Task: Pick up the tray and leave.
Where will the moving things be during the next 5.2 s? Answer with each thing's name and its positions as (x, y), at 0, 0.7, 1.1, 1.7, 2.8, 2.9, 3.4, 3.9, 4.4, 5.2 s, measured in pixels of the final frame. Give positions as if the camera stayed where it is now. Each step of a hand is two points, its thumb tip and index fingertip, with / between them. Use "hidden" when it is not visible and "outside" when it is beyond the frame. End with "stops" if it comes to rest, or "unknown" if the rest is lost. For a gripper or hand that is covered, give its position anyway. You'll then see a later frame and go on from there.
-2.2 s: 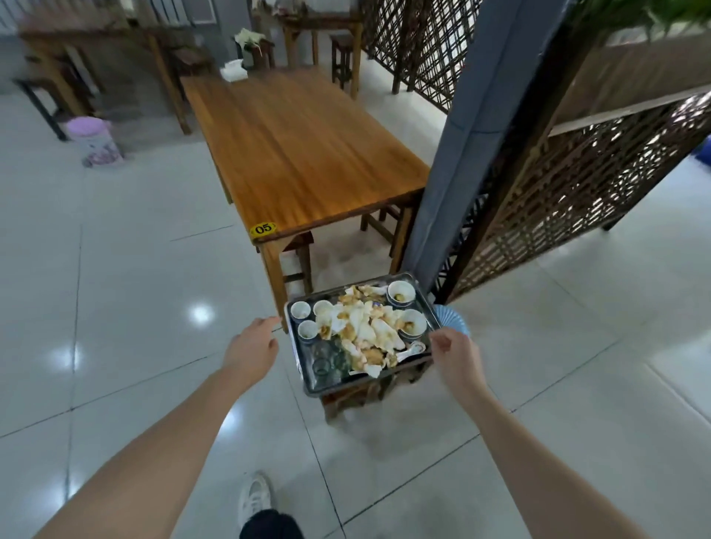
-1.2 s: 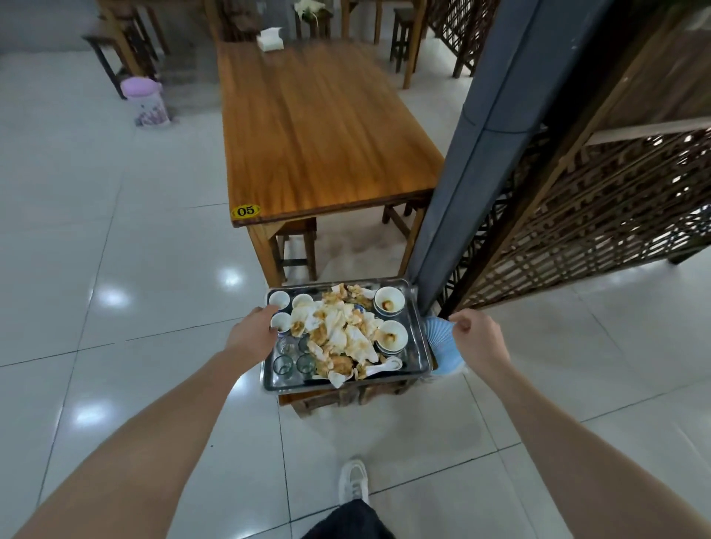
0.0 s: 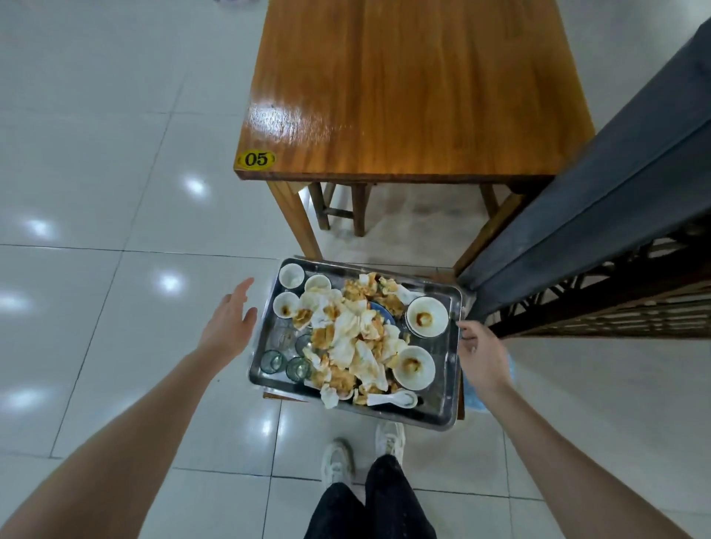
metal tray of dirty dishes and napkins: (357, 342) (357, 342) (358, 337) (359, 335) (324, 333) (319, 330) (345, 324) outside hidden hidden
left hand: (251, 309)/(249, 278) (255, 320)/(257, 300) (272, 319)/(267, 293) (274, 317)/(272, 289) (210, 302)/(201, 263) (194, 295)/(185, 251) (123, 226)/(136, 163) (376, 252)/(414, 167) unknown
right hand: (464, 343)/(456, 324) (447, 358)/(457, 335) (447, 360)/(463, 332) (446, 352)/(461, 330) (470, 342)/(492, 302) (483, 339)/(505, 293) (669, 391)/outside unknown

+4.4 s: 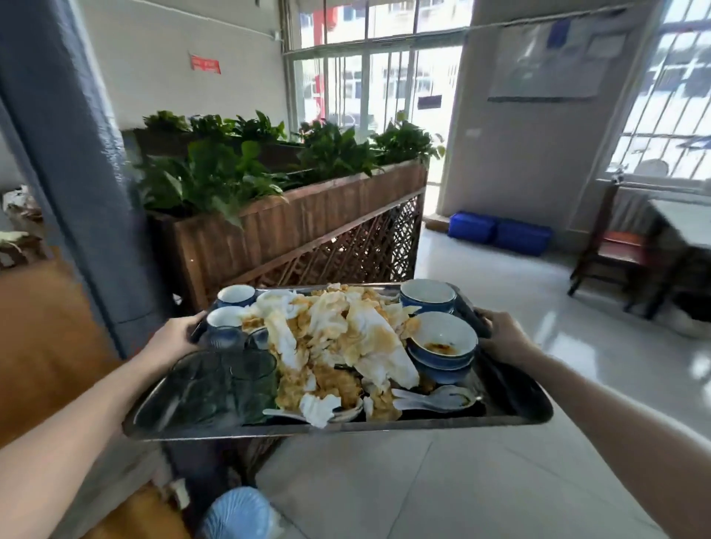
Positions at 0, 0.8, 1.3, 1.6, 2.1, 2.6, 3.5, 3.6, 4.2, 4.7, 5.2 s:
metal tray of dirty dishes and napkins: (337, 353) (468, 261) (505, 232) (515, 217) (516, 213) (527, 192) (536, 182) (537, 180) (542, 177) (545, 175) (539, 180)
left hand: (213, 348)/(213, 319) (393, 238)/(394, 221) (454, 213)/(449, 204) (471, 199)/(466, 194) (482, 198)/(477, 195) (498, 178)/(493, 177) (510, 175)/(508, 171) (511, 173)/(509, 169) (522, 169)/(519, 165) (527, 165)/(525, 164) (519, 174)/(518, 170)
right hand: (469, 343)/(464, 321) (556, 274)/(561, 258) (572, 240)/(577, 231) (576, 223)/(580, 215) (563, 216)/(566, 209) (568, 196)/(572, 191) (570, 183)/(573, 179) (569, 180)/(573, 176) (573, 178)/(576, 174) (573, 177)/(575, 173) (564, 182)/(569, 179)

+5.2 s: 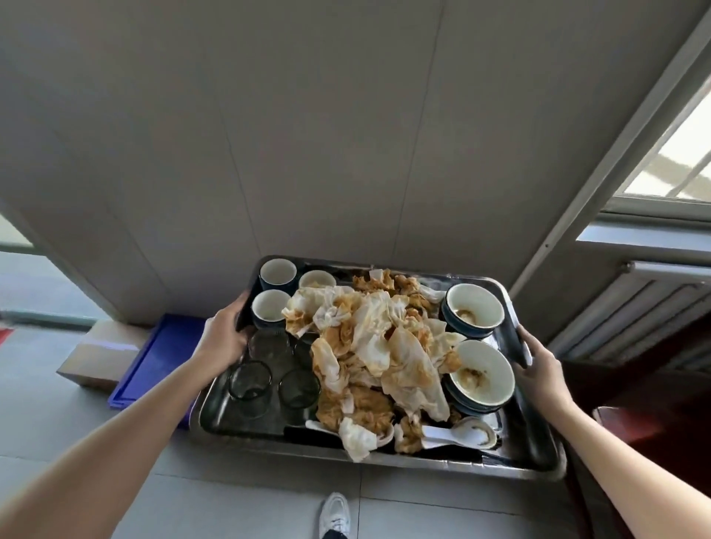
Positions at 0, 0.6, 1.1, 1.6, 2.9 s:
metal tray of dirty dishes and napkins: (378, 360) (371, 365) (368, 382) (361, 388) (360, 379)
left hand: (261, 329)/(254, 291) (293, 340)/(296, 313) (306, 361)/(305, 339) (305, 367)/(303, 348) (302, 360)/(302, 344)
right hand: (501, 362)/(517, 328) (454, 368)/(465, 345) (433, 383)/(442, 364) (425, 388)/(431, 369) (422, 379)/(430, 363)

